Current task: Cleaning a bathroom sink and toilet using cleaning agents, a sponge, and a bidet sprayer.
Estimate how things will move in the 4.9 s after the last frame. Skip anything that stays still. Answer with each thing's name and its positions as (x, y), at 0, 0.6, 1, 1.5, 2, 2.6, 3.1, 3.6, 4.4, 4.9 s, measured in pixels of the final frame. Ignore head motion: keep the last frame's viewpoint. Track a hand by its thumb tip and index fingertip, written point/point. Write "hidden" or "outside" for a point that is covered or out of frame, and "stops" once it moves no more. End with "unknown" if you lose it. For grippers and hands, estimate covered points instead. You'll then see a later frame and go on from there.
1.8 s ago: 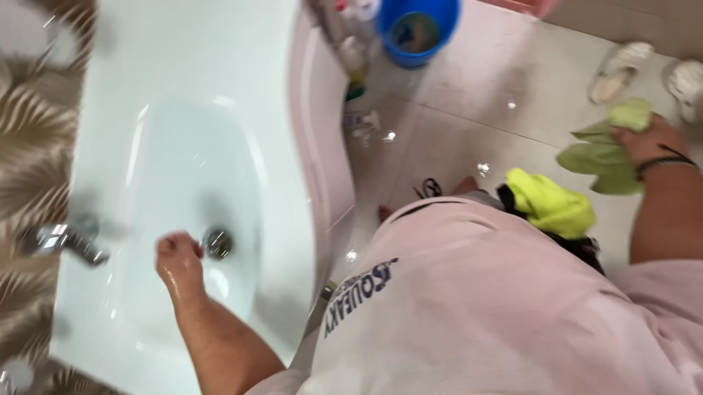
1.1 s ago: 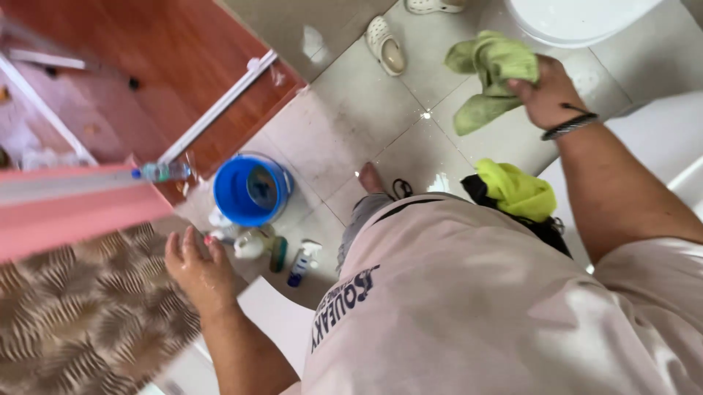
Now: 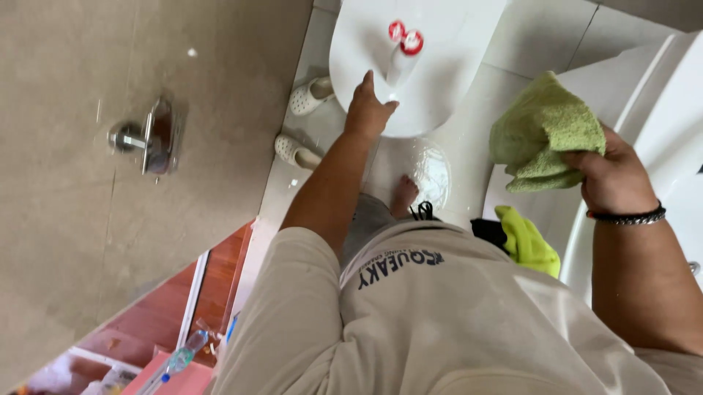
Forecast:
light green cloth: (544, 134) (580, 82) (517, 15) (343, 99) (270, 234) (266, 318) stops
white cleaner bottle with red flip cap: (403, 61) (388, 60) (324, 159) (324, 361) outside (257, 394) (226, 296) (268, 262) (274, 268) (248, 306)
left hand: (396, 105)/(368, 71) (399, 75)/(379, 55) (341, 157)/(322, 158) (335, 336)/(324, 350) outside (272, 390)/(255, 394) (283, 310)/(282, 305) (303, 307)/(306, 304) (290, 292)/(288, 293) (294, 323)/(300, 321)
right hand: (570, 156)/(564, 122) (603, 51)/(597, 19) (525, 25)/(500, 11) (347, 183)/(326, 184) (266, 347)/(245, 354) (270, 352)/(252, 364) (254, 296)/(243, 293) (284, 268)/(277, 262) (292, 274)/(280, 267) (270, 306)/(252, 301)

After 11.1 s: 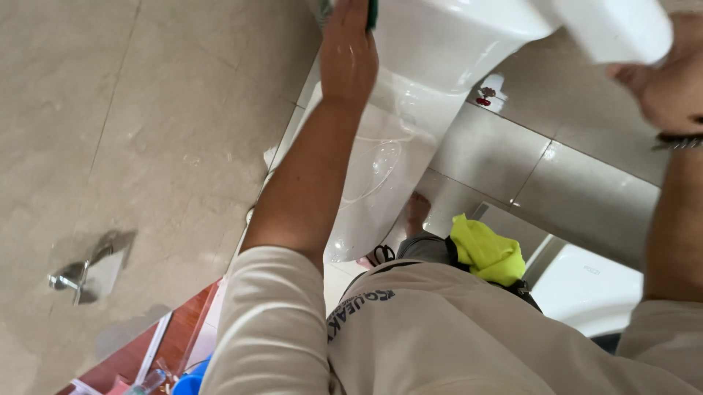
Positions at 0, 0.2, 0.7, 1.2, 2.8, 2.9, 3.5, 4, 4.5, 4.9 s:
white cleaner bottle with red flip cap: (615, 27) (602, 75) (620, 85) (471, 113) (403, 101) stops
dark green scouring pad: (371, 14) outside (494, 5) hidden hidden hidden hidden hidden hidden hidden
chrome bidet sprayer: hidden hidden hidden hidden (337, 57) (345, 47) (295, 46) (237, 171) (487, 195) (507, 165)
left hand: (368, 32)/outside outside (529, 58)/outside (329, 103)/(313, 87) (342, 60)/(331, 56) (349, 52)/(336, 48) (284, 44)/(288, 42) (223, 167)/(226, 136) (459, 185)/(460, 142) (477, 196)/(446, 202)
right hand: (665, 55)/(680, 55) (600, 105)/(615, 90) (599, 134)/(611, 116) (464, 140)/(466, 114) (525, 102)/(526, 85) (518, 108)/(518, 91) (509, 78)/(508, 70) (283, 177)/(258, 107) (495, 187)/(494, 182) (561, 150)/(526, 140)

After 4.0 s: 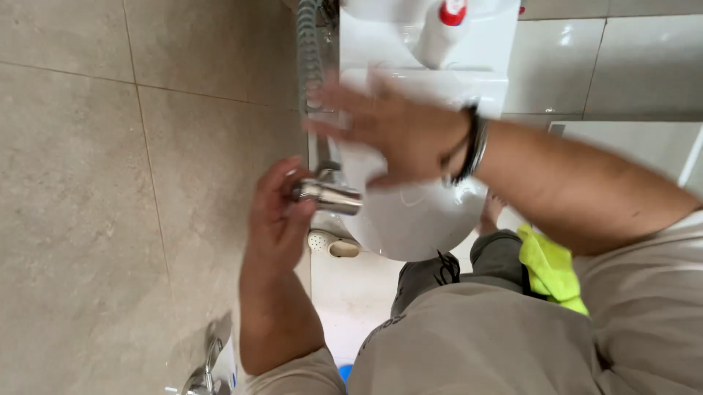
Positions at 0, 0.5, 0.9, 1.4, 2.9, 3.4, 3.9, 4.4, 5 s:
chrome bidet sprayer: (326, 196) (627, 95) (627, 49) (609, 54) (623, 84) (612, 78) (618, 45) (635, 37) (638, 10)
left hand: (309, 200)/(297, 163) (588, 98)/(565, 45) (601, 105)/(554, 130) (589, 110)/(545, 134) (606, 109)/(566, 94) (602, 102)/(559, 89) (615, 68)/(575, 54) (631, 64)/(577, 56) (633, 39)/(567, 56)
right hand: (368, 182)/(315, 113) (636, 80)/(626, 76) outside/(638, 7) (650, 24)/(623, 14) (615, 96)/(603, 81) outside outside outside outside

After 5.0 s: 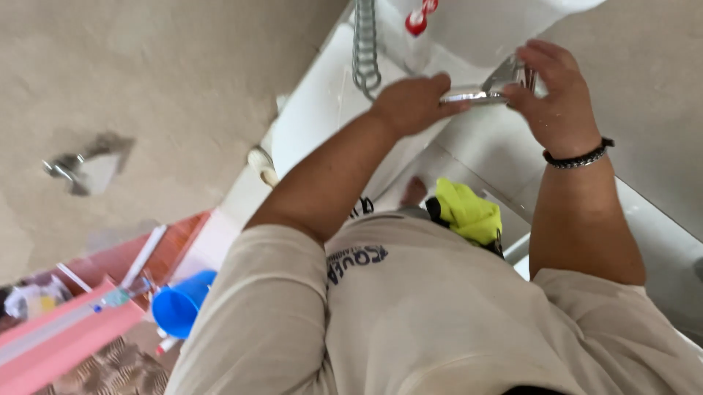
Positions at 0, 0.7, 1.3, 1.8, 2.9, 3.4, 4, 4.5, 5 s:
chrome bidet sprayer: (483, 97) (426, 125) (355, 148) (316, 165) (357, 79) (399, 72) (393, 66) (393, 66) hidden
left hand: (467, 111)/(440, 102) (440, 138)/(421, 120) (350, 132)/(350, 123) (327, 152)/(335, 143) (365, 91)/(379, 73) (408, 97)/(416, 80) (295, 179)/(294, 152) (231, 294)/(215, 280) (239, 391)/(236, 387)
right hand: (514, 92)/(524, 54) (451, 139)/(436, 100) (426, 122)/(411, 90) (424, 220)/(428, 192) (427, 226)/(437, 201) (484, 226)/(497, 201) (429, 157)/(423, 129) (369, 173)/(365, 149) (253, 179)/(254, 159)

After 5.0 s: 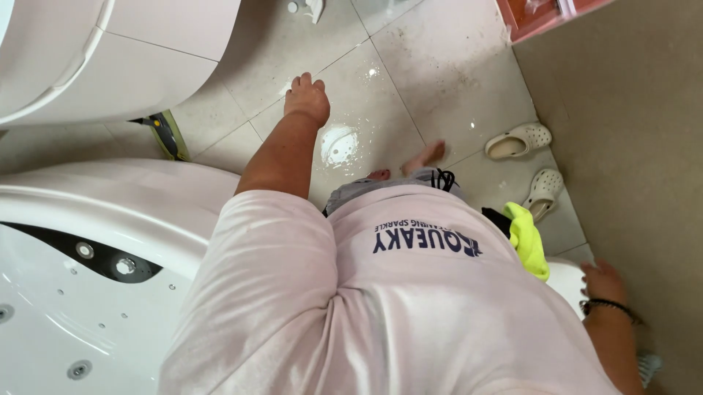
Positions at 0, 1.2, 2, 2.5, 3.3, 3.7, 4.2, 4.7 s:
yellow scraper: hidden outside outside outside (471, 11) (498, 114) (439, 331) (408, 383)
left hand: (315, 101)/(316, 87) outside outside outside outside outside (432, 26)/(426, 19) (554, 132)/(547, 123)
right hand: (581, 263)/(593, 259) (502, 119)/(511, 113) (447, 107)/(453, 106) outside (484, 4)/(492, 0) (498, 124)/(507, 130) (431, 334)/(423, 343) outside/(412, 391)

